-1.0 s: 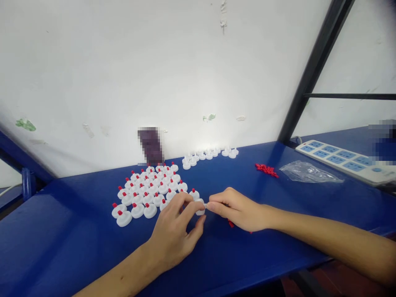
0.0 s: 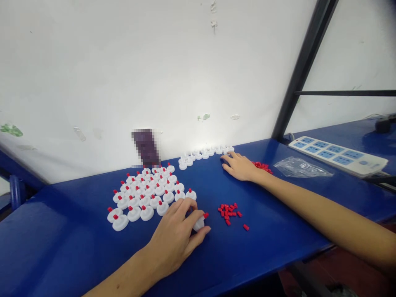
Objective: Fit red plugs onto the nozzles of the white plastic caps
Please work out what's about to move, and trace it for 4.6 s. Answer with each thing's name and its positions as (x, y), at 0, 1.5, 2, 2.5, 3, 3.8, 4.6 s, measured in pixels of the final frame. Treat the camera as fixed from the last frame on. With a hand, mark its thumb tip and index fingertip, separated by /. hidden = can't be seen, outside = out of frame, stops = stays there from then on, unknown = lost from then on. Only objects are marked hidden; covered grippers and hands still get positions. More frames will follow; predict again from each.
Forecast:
white plastic nozzle cap: (199, 223) (194, 204) (189, 198) stops
small red plug: (206, 215) (193, 199) (188, 193) stops
white plastic nozzle cap: (226, 157) (206, 195) (203, 214) (197, 226) (196, 228) (198, 223) (196, 218)
small red plug: hidden hidden hidden hidden (219, 209) (210, 201) hidden
left hand: (205, 224)/(207, 217) (208, 240)/(220, 221) (203, 224)/(204, 213) (204, 227)/(197, 230) (205, 231)/(197, 232) (205, 227)/(201, 224) (203, 224)/(200, 216)
right hand: (223, 164)/(222, 158) (210, 191)/(206, 195) (211, 209)/(204, 220) (209, 199)/(210, 196) (221, 220)/(222, 207) (208, 206)/(211, 205) (209, 206)/(203, 210)

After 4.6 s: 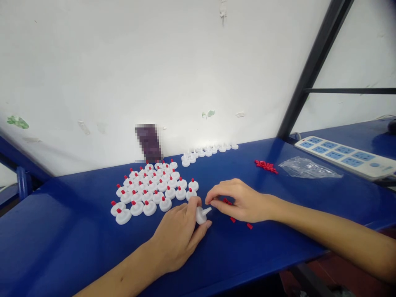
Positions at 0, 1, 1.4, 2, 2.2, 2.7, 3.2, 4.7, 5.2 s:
white plastic nozzle cap: (201, 214) (204, 225) (203, 222) (201, 228) (204, 229) (204, 231) (193, 211) (195, 221) (198, 226)
small red plug: hidden (213, 214) (213, 214) (210, 221) (207, 230) (197, 257) (198, 259) (207, 220) (208, 228)
left hand: (207, 221)/(204, 213) (212, 230)/(203, 226) (214, 229)/(200, 233) (212, 237)/(197, 237) (212, 239)/(201, 237) (207, 235)/(204, 234) (206, 212)/(203, 216) (209, 228)/(206, 230) (215, 236)/(204, 238)
right hand: (213, 204)/(207, 207) (214, 219)/(213, 220) (215, 219)/(215, 220) (214, 220)/(220, 224) (213, 230)/(217, 235) (212, 249)/(217, 244) (206, 253)/(204, 253) (208, 224)/(213, 222) (215, 230)/(218, 234)

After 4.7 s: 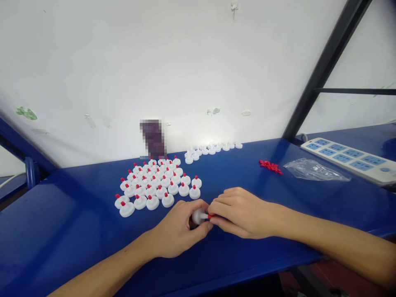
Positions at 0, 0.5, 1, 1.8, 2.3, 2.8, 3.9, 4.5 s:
white plastic nozzle cap: (199, 217) (202, 222) (206, 207) (214, 220) (215, 216) (214, 216) (199, 210) (198, 196)
small red plug: (210, 216) (211, 225) (209, 222) (217, 237) (218, 233) (216, 233) (199, 204) (198, 190)
white plastic nozzle cap: hidden hidden hidden hidden hidden hidden (216, 148) (216, 166)
left hand: (212, 224)/(209, 226) (219, 232)/(207, 233) (213, 226)/(216, 211) (219, 242)/(229, 216) (217, 237)/(230, 215) (217, 237)/(226, 216) (200, 208)/(211, 196) (213, 237)/(222, 225)
right hand: (211, 220)/(216, 219) (219, 226)/(221, 231) (218, 223)/(220, 213) (215, 259)/(195, 206) (218, 253)/(198, 209) (216, 255)/(196, 206) (215, 154)/(213, 146) (218, 161)/(216, 163)

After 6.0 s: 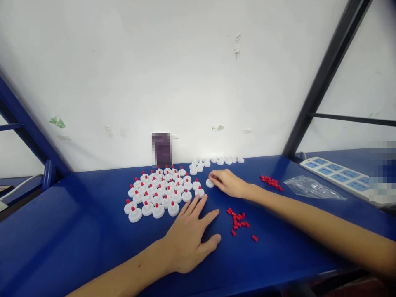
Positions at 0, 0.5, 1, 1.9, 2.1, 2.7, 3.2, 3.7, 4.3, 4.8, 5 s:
white plastic nozzle cap: (199, 192) (190, 189) (190, 191) hidden hidden hidden hidden hidden hidden hidden hidden
small red plug: (199, 186) (190, 184) (190, 185) hidden hidden hidden hidden hidden hidden hidden hidden
white plastic nozzle cap: (210, 183) hidden hidden (213, 204) (208, 205) (214, 219) (215, 220) (212, 217) (211, 216) (210, 213) (208, 213)
small red plug: hidden hidden hidden hidden hidden (229, 209) (229, 209) (224, 215) (222, 213) (220, 212) (219, 211)
left hand: (220, 239)/(220, 211) (213, 230)/(209, 207) (212, 227)/(213, 205) (209, 215)/(212, 198) (209, 209)/(213, 203) (214, 222)/(223, 219) (214, 225)/(223, 222) (212, 223)/(220, 216) (212, 222)/(218, 213) (211, 221)/(215, 204) (213, 219)/(213, 213)
right hand: (210, 179)/(210, 183) (195, 182)/(196, 186) (190, 180)/(189, 184) (222, 206)/(215, 205) (219, 210)/(209, 204) (232, 213)/(233, 209) (232, 213)/(230, 213) (229, 219)/(226, 218) (226, 217)/(224, 217) (225, 214)/(223, 216) (222, 214)/(220, 214)

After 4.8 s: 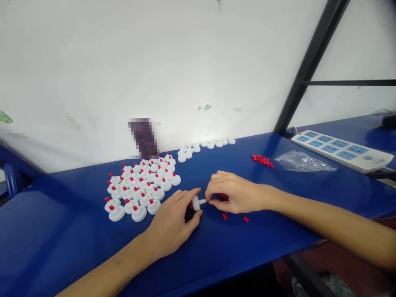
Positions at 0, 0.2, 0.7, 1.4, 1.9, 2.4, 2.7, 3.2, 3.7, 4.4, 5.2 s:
white plastic nozzle cap: (197, 203) (194, 203) (195, 200) (193, 202) (194, 204) (194, 205) (194, 207) (195, 210) (194, 212) (194, 215) (199, 210)
small red plug: (207, 200) (205, 201) (206, 195) (205, 199) (206, 199) (205, 201) (206, 203) (207, 206) (206, 208) (205, 208) (210, 209)
left hand: (199, 211)/(202, 192) (200, 209)/(201, 201) (201, 204)/(197, 206) (200, 203)/(192, 215) (200, 205)/(193, 217) (202, 208)/(193, 218) (201, 209)/(193, 219) (203, 215)/(196, 221) (202, 219)/(196, 221) (202, 220)/(197, 214) (205, 213)/(202, 205)
right hand: (213, 202)/(211, 204) (209, 203)/(207, 203) (207, 199)/(203, 200) (208, 203)/(206, 201) (209, 201)/(206, 202) (208, 202)/(210, 204) (209, 202)/(214, 206) (211, 205)/(218, 212) (208, 211)/(218, 219) (208, 212)/(222, 220) (204, 217)/(220, 217)

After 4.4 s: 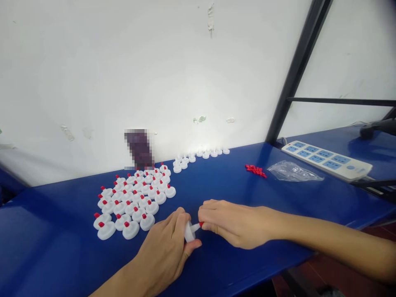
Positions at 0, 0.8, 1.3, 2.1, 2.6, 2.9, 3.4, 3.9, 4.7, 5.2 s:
white plastic nozzle cap: (190, 232) (195, 226) (198, 244) (187, 221) (187, 215) hidden hidden hidden hidden hidden
small red plug: (201, 224) (206, 225) (200, 219) (192, 211) hidden hidden hidden hidden hidden hidden
left hand: (198, 236)/(193, 230) (201, 229)/(198, 220) (204, 246)/(201, 259) (192, 223)/(192, 216) (187, 218)/(193, 209) (191, 230)/(200, 211) (193, 227)/(196, 206) (192, 227)/(193, 203) (191, 223)/(198, 211) (183, 158)/(175, 159)
right hand: (204, 228)/(217, 237) (199, 234)/(216, 233) (207, 247)/(220, 250) (203, 207)/(204, 212) (205, 202)/(205, 208) (212, 202)/(209, 205) (214, 207)/(205, 206) (218, 210)/(206, 208) (213, 206)/(203, 204) (217, 206)/(210, 206)

